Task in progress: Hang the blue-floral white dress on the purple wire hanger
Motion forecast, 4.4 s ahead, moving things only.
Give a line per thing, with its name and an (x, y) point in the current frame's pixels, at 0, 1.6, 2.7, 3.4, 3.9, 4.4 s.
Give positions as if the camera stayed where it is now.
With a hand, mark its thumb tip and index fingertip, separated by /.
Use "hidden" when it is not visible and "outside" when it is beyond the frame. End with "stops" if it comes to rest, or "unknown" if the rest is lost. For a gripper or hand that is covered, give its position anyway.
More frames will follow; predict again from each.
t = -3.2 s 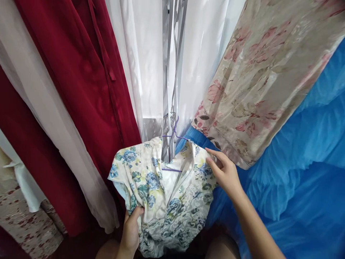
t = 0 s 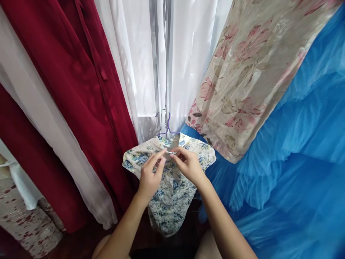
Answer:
blue-floral white dress: (170, 183) (177, 187) (183, 222) (165, 172) (178, 177) (166, 187)
left hand: (164, 163)/(168, 156) (144, 173)/(143, 175) unknown
right hand: (172, 156)/(170, 156) (192, 187)/(190, 190) (202, 224)/(191, 203) (193, 141)/(193, 133) unknown

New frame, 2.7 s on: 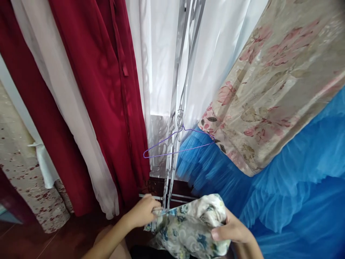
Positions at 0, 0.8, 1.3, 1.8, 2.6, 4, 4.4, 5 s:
blue-floral white dress: (190, 229) (173, 173) (187, 181) (174, 188) (180, 194) hidden hidden (158, 190)
purple wire hanger: (181, 138) (181, 138) (181, 138) (181, 138) (197, 150) hidden hidden (171, 143)
right hand: (212, 235)/(200, 210) (205, 145)/(206, 137) unknown

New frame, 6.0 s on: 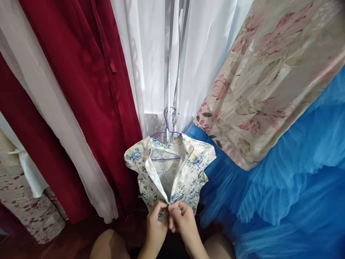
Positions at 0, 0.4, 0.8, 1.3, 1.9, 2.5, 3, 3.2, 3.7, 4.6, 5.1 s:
blue-floral white dress: (170, 180) (165, 179) (160, 185) (162, 176) (170, 189) (179, 227) (208, 223) (209, 189) (175, 185) (166, 174) (169, 177)
purple wire hanger: (167, 139) (167, 139) (167, 139) (167, 139) (167, 139) (167, 139) (167, 139) (167, 139) (167, 139) (167, 139) (166, 131)
left hand: (168, 209)/(168, 215) (161, 208)/(163, 209) (160, 157)/(164, 149) (149, 133)/(151, 136) (135, 168)/(135, 169) (189, 195)/(190, 197) (176, 225)/(170, 229) (172, 198)/(169, 205) (144, 174)/(142, 181) (136, 124)/(139, 123) (141, 132)/(145, 134)
right hand: (168, 204)/(170, 213) (177, 144)/(175, 145) (171, 158)/(170, 161) (166, 160)/(167, 164) (186, 188)/(185, 195) (186, 205)/(184, 207) (223, 185)/(221, 180) (221, 148)/(222, 144) (188, 139)/(185, 138) (185, 154)/(183, 150) (202, 151)/(194, 153)

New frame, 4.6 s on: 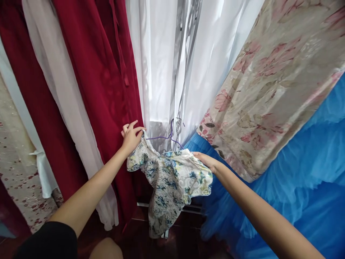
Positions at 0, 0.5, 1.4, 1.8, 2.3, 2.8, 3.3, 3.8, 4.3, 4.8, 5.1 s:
blue-floral white dress: (170, 181) (173, 185) hidden hidden hidden hidden (169, 178) (175, 190) (174, 182) (175, 189) (176, 191)
purple wire hanger: (170, 142) (172, 141) hidden hidden hidden hidden (181, 147) stops
left hand: (143, 132)/(146, 131) (148, 140)/(151, 141) unknown
right hand: (189, 162)/(187, 159) (205, 160)/(197, 162) (181, 222)/(172, 214) unknown

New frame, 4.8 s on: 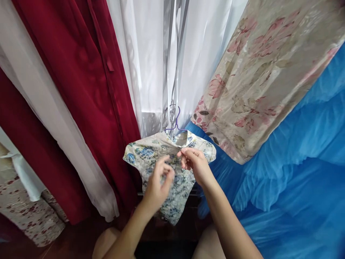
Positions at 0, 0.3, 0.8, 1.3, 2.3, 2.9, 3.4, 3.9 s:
blue-floral white dress: (174, 178) (174, 180) (173, 164) (190, 200) (166, 196) (166, 175) (181, 178) (172, 185)
left hand: (173, 175)/(172, 161) (180, 148)/(180, 150) (131, 149)/(132, 153) (186, 176)/(187, 178) unknown
right hand: (181, 149)/(176, 156) (180, 151)/(176, 159) (170, 167)/(168, 175) (214, 186)/(204, 186) (189, 170)/(189, 168) (195, 158)/(193, 149) (215, 155)/(210, 158) unknown

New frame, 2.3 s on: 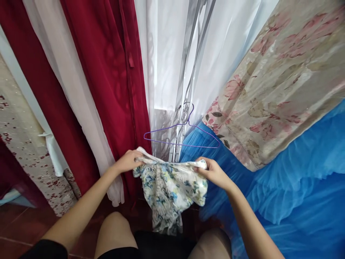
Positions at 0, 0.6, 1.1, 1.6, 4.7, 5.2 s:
blue-floral white dress: (171, 189) (173, 169) (187, 174) (177, 179) (165, 178) (173, 169)
right hand: (196, 167)/(196, 166) (203, 158)/(202, 148) (224, 156)/(219, 159) unknown

